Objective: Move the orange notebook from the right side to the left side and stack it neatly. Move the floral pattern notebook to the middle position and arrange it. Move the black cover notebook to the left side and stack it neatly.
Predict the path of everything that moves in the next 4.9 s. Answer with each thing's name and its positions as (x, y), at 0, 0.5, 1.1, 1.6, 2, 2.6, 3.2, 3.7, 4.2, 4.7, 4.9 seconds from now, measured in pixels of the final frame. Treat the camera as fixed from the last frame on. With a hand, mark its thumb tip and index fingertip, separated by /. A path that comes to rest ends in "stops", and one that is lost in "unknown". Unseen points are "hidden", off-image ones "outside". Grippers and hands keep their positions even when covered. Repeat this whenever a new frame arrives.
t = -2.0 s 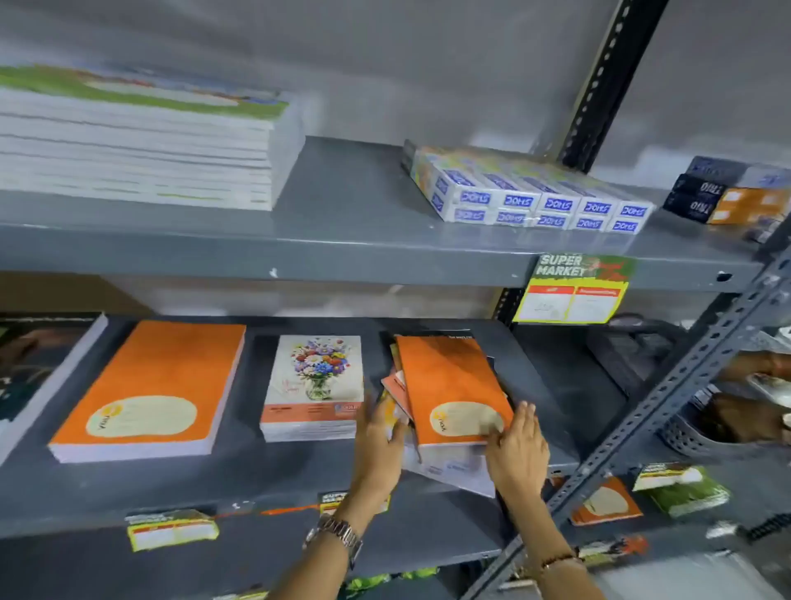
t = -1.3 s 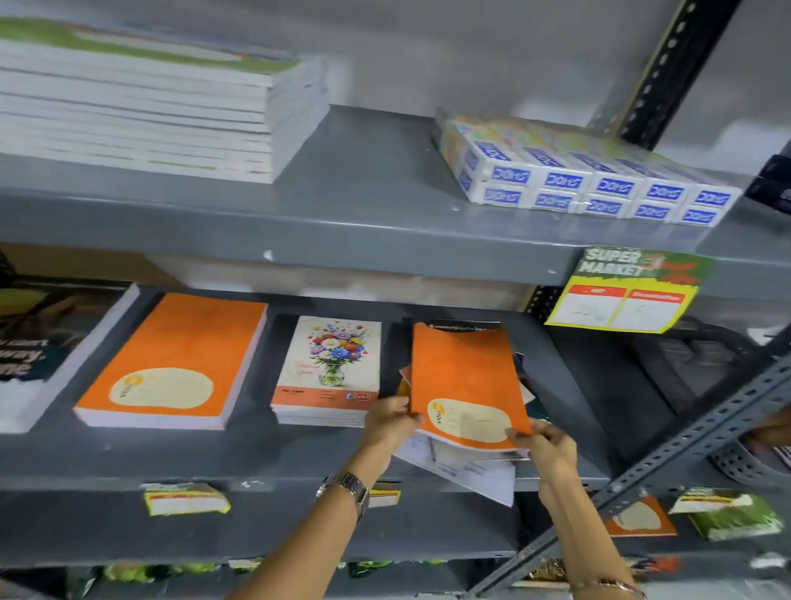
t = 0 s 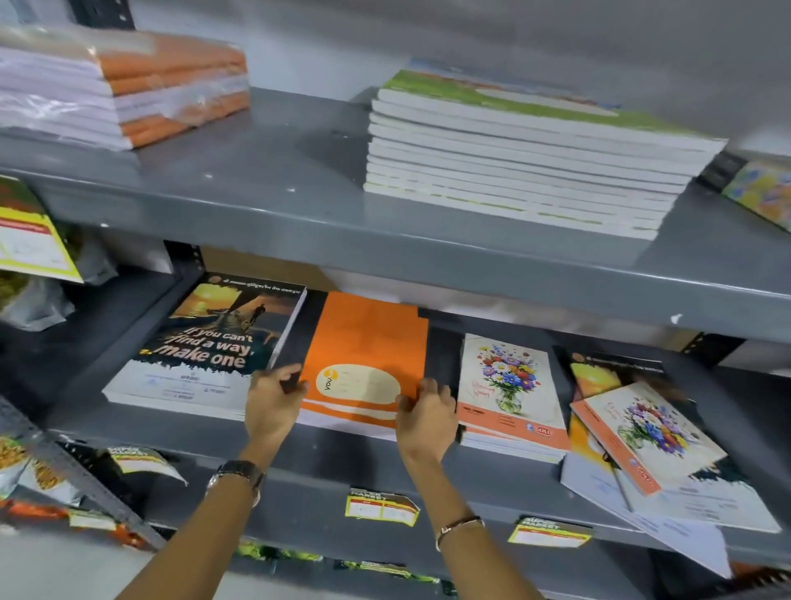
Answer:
floral pattern notebook: (653, 433) (653, 433) (691, 463) (595, 366) (523, 383) (518, 388) stops
black cover notebook with quote: (686, 418) (686, 418) (686, 418) (686, 418) (686, 418) (672, 437) (715, 460) (558, 349) (245, 319) (213, 340) (213, 340)
left hand: (307, 383)/(298, 367) (470, 474)/(447, 449) (481, 476)/(438, 441) (479, 477)/(442, 432) (471, 476)/(437, 455) (616, 551)/(600, 507) (671, 493)/(631, 461) (494, 388)/(482, 343) (178, 371)/(172, 348) (134, 397)/(119, 379) (142, 386)/(109, 374)
right hand: (404, 394)/(422, 385) (657, 450)/(682, 494) (662, 497)/(701, 524) (618, 398)/(637, 405) (554, 407)/(570, 420) (731, 493)/(772, 499) (780, 546)/(776, 522) (616, 417)/(617, 390) (306, 360)/(306, 353) (255, 387)/(267, 382) (255, 384)/(276, 365)

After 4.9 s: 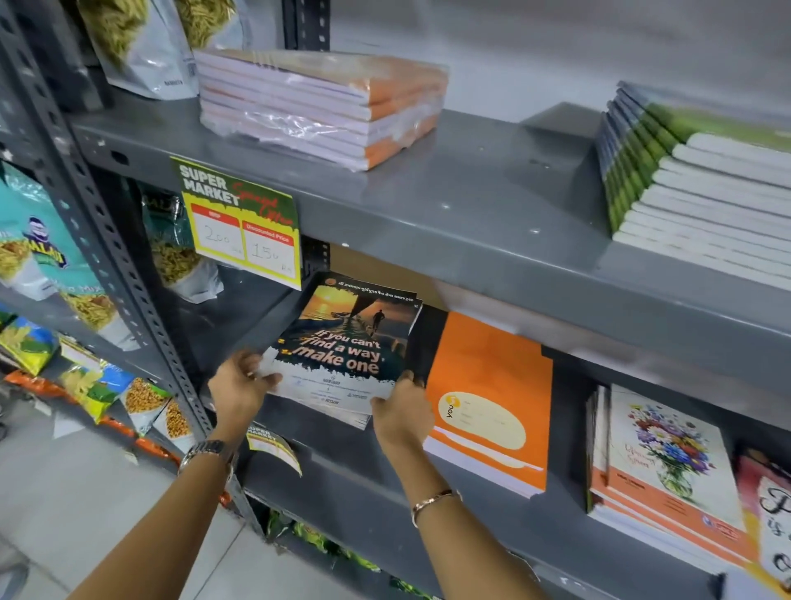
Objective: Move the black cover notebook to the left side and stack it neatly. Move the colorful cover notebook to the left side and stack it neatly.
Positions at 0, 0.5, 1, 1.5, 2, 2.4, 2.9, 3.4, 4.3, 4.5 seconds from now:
colorful 'Present is a gift' notebook: (768, 520) (768, 520) (767, 561) outside (659, 393) (398, 311) (360, 346) (355, 346) (345, 345) (345, 345)
left hand: (281, 376)/(255, 357) (515, 404)/(509, 373) outside/(717, 576) outside (628, 471)/(615, 443) (333, 354)/(330, 347) (292, 388)/(272, 341) (276, 405)/(284, 330) (260, 387)/(279, 341) (242, 382)/(278, 350)
right hand: (381, 397)/(400, 381) (637, 422)/(658, 418) outside outside outside (445, 368)/(458, 359) (389, 406)/(411, 379) (383, 406)/(395, 381) (356, 406)/(373, 382) (364, 388)/(391, 372)

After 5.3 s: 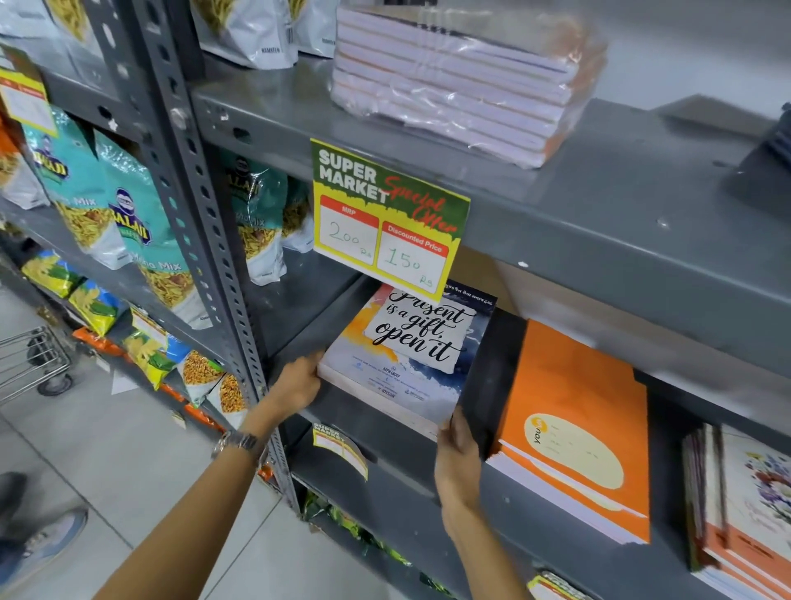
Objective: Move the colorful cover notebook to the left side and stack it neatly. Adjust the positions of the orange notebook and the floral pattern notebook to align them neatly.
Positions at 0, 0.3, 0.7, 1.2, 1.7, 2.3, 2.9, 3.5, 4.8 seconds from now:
floral pattern notebook: (759, 501) (759, 501) (759, 501) (759, 501) (759, 501) (759, 501) (764, 508) (727, 502) (773, 522)
left hand: (308, 372)/(327, 353) (306, 376)/(329, 344) (306, 381)/(322, 351) (497, 415)/(485, 365) (529, 422)/(517, 392) (528, 430)/(518, 397) (712, 498)/(689, 450) (756, 505)/(723, 497) (738, 577)/(733, 522)
right hand: (441, 422)/(453, 404) (439, 435)/(442, 411) (447, 440)/(440, 415) (620, 461)/(633, 444) (636, 510)/(647, 501) (633, 514)/(643, 504) outside outside outside

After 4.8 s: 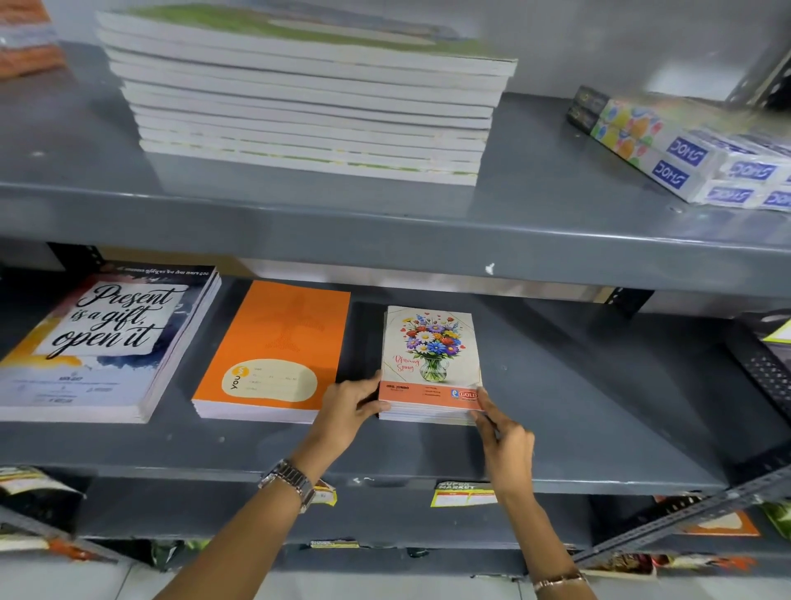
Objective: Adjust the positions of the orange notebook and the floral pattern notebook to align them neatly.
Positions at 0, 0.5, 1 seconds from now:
left hand: (389, 404)/(387, 368) (377, 405)/(377, 365) (362, 419)/(371, 367)
right hand: (477, 415)/(482, 390) (477, 418)/(482, 393) (475, 422)/(505, 378)

